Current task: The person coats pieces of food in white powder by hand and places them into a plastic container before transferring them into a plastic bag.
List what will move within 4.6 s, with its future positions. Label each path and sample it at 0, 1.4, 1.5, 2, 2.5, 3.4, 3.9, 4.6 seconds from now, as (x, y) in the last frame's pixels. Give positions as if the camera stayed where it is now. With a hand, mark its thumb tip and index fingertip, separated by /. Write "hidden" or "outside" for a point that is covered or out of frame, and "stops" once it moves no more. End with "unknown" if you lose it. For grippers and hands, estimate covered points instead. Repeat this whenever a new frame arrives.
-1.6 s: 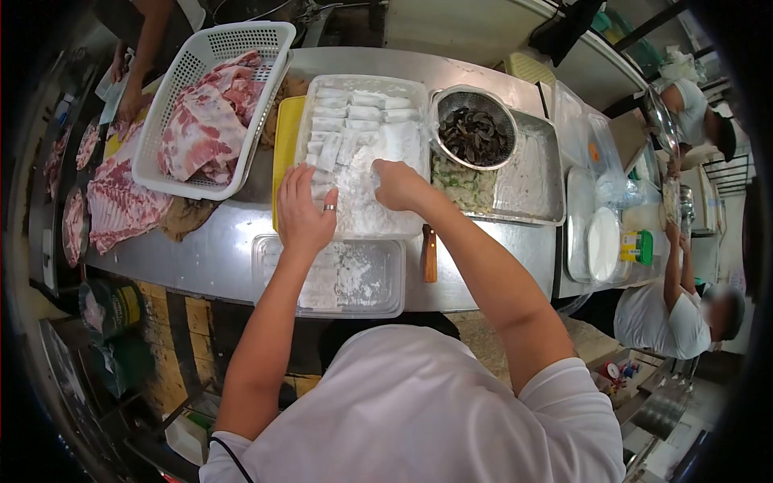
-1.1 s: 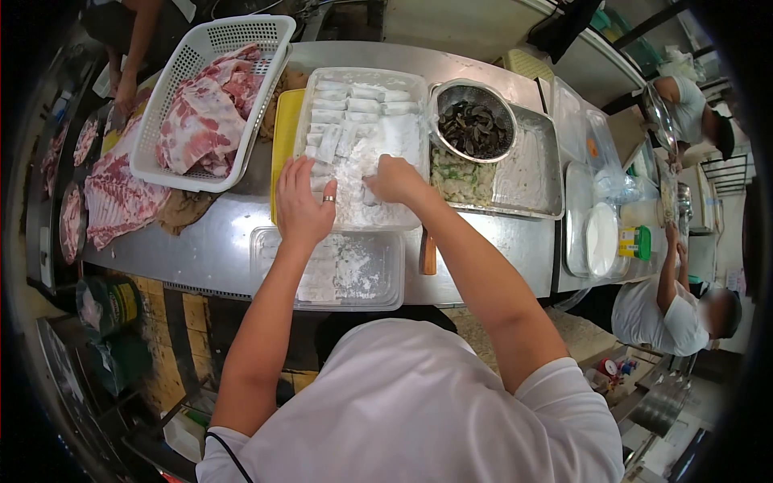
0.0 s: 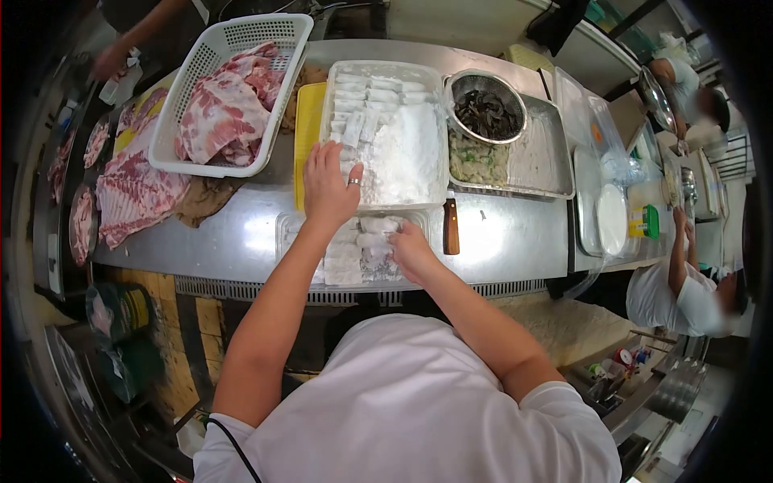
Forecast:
white powdered food roll: hidden hidden hidden (382, 134) (392, 147) (394, 175) (380, 177) (384, 260)
left hand: (357, 168)/(338, 145) (346, 166)/(336, 143) stops
right hand: (384, 236)/(382, 227) (392, 195)/(385, 179) (389, 187)/(378, 181) (390, 159)/(392, 142) (392, 160)/(395, 142) (387, 163)/(400, 151) (383, 185)/(379, 165) (390, 269)/(400, 238)

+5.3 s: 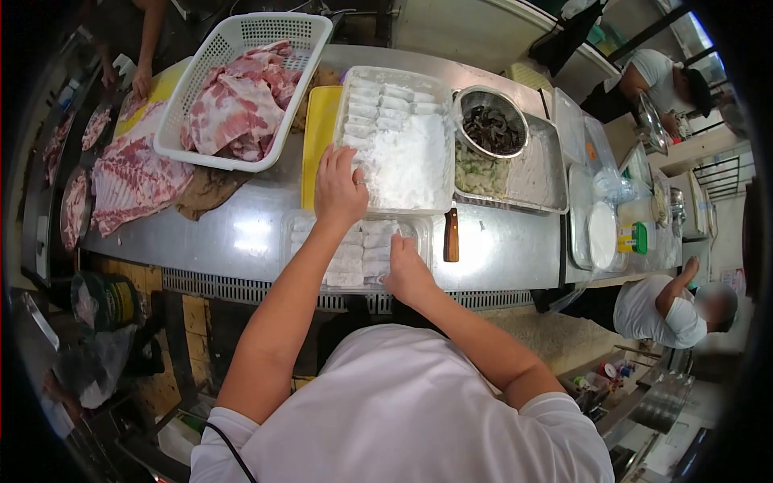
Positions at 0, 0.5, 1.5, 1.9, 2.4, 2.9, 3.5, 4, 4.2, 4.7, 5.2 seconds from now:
white powdered food roll: hidden hidden (386, 135) (405, 170) (409, 163) (386, 277) (381, 281) hidden hidden hidden hidden
right hand: (385, 276)/(397, 235) (388, 206)/(388, 188) (386, 151)/(389, 140) (411, 183)/(409, 170) (413, 169)/(412, 157) (404, 273)/(409, 259) (415, 156)/(420, 152) (408, 191)/(403, 167) (428, 241)/(427, 214) (510, 354)/(511, 339) (533, 390)/(535, 381)

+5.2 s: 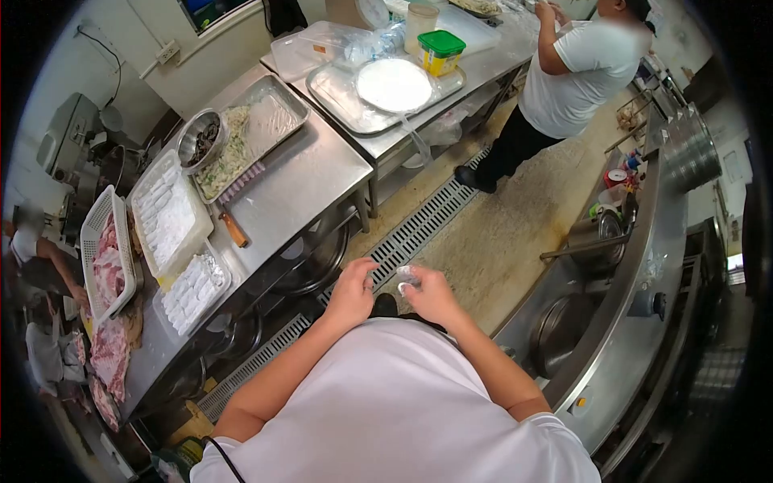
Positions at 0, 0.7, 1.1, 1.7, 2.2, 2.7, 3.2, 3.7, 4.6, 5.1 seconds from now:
left hand: (367, 280)/(374, 265) (382, 286)/(387, 275) (373, 278)/(371, 259) (333, 186)/(329, 170) (311, 146)/(308, 135) (316, 130)/(310, 122) (318, 127)/(312, 118) (262, 155)/(256, 144) (329, 337)/(313, 346) (351, 369)/(335, 385)
right hand: (403, 287)/(403, 274) (413, 286)/(412, 274) (402, 272)/(403, 266) (362, 186)/(361, 179) (364, 80)/(363, 77) (350, 47)/(355, 55) (324, 68)/(325, 73) (290, 157)/(290, 151) (331, 314)/(319, 320) (345, 341)/(332, 347)

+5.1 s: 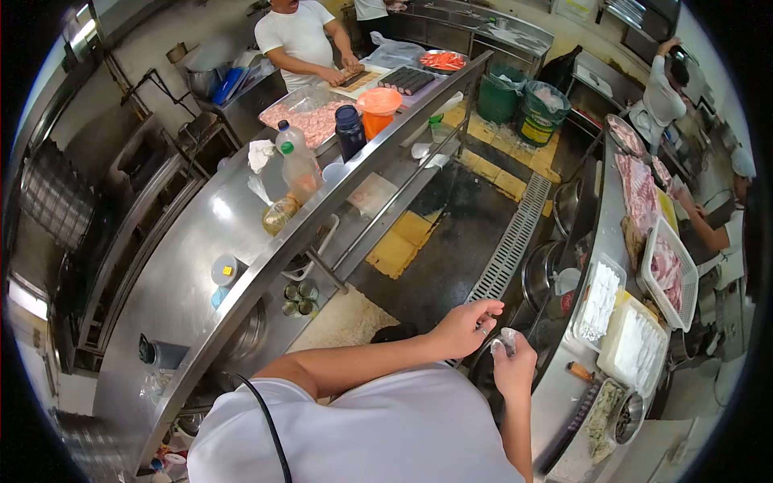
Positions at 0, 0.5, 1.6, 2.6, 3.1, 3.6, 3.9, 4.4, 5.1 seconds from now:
left hand: (489, 323)/(498, 306) (469, 311)/(477, 292) (397, 274)/(398, 253) (442, 441)/(457, 451) (395, 468)/(412, 476) (396, 464)/(415, 471) (424, 448)/(440, 453) (458, 420)/(472, 423) (477, 355)/(484, 355)
right hand: (498, 345)/(504, 335) (482, 331)/(487, 323) (419, 289)/(425, 281) (415, 448)/(416, 454) (373, 475)/(379, 480) (375, 468)/(385, 473) (405, 456)/(414, 460) (440, 429)/(443, 433) (464, 366)/(472, 369)

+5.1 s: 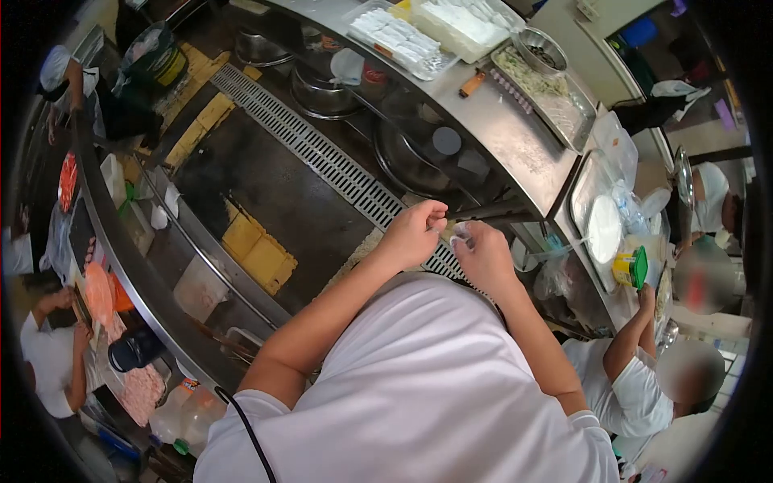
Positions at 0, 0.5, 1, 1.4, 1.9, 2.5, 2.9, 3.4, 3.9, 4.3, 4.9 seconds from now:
clear plastic bag with blue print: (627, 205) (627, 205) (627, 205) (627, 205) (627, 205) (627, 205) (627, 205) (627, 205) (633, 212) (648, 195) (669, 204)
left hand: (442, 222)/(441, 209) (439, 220)/(440, 206) (473, 236)/(474, 224) (474, 227)/(475, 216) (495, 228)/(499, 217) (544, 234)/(546, 224) (568, 211)/(567, 203) (586, 199)/(586, 194) (577, 168)/(575, 164) (571, 162)/(570, 159) (577, 165)/(577, 161)
right hand: (457, 244)/(460, 231) (470, 246)/(476, 237) (496, 257)/(500, 252) (492, 247)/(496, 238) (507, 253)/(511, 247) (563, 251)/(565, 245) (591, 222)/(590, 220) (616, 213)/(615, 212) (632, 212)/(633, 210) (659, 208)/(660, 204) (675, 211)/(678, 211)

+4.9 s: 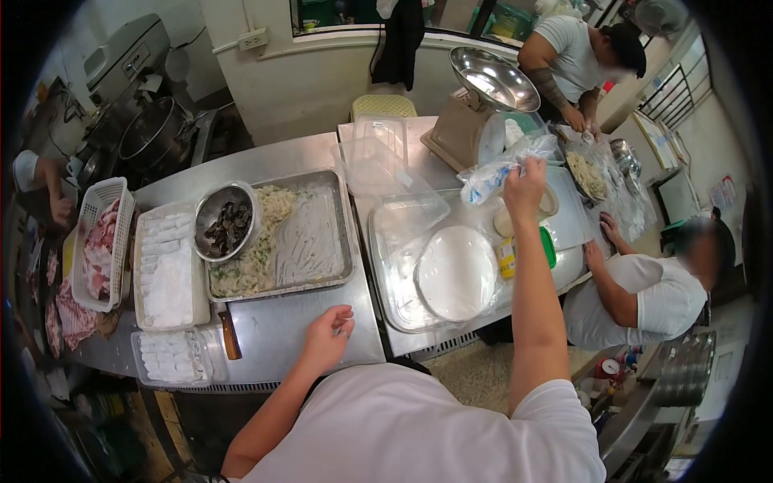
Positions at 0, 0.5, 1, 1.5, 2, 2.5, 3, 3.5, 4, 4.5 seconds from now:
clear plastic bag with blue print: (501, 171) (453, 247) (442, 246) (448, 236) (479, 222) (468, 241) (449, 268) (449, 264) (441, 284) (442, 262)
left hand: (350, 324)/(348, 310) (364, 318)/(363, 303) (363, 333)/(362, 320) (353, 338)/(351, 326) (401, 314)/(399, 300) (389, 293)/(383, 276) (417, 292)/(411, 284) (430, 283)/(426, 277) (406, 300)/(408, 296) (374, 272)/(370, 251)
right hand: (517, 168)/(520, 162) (481, 261)/(481, 251) (475, 192)/(477, 193) (486, 177)/(486, 177) (566, 140)/(559, 139) (525, 173)/(521, 168) (417, 337)/(419, 330) (442, 326)/(444, 321) (466, 252)/(467, 248) (493, 192)/(493, 194)

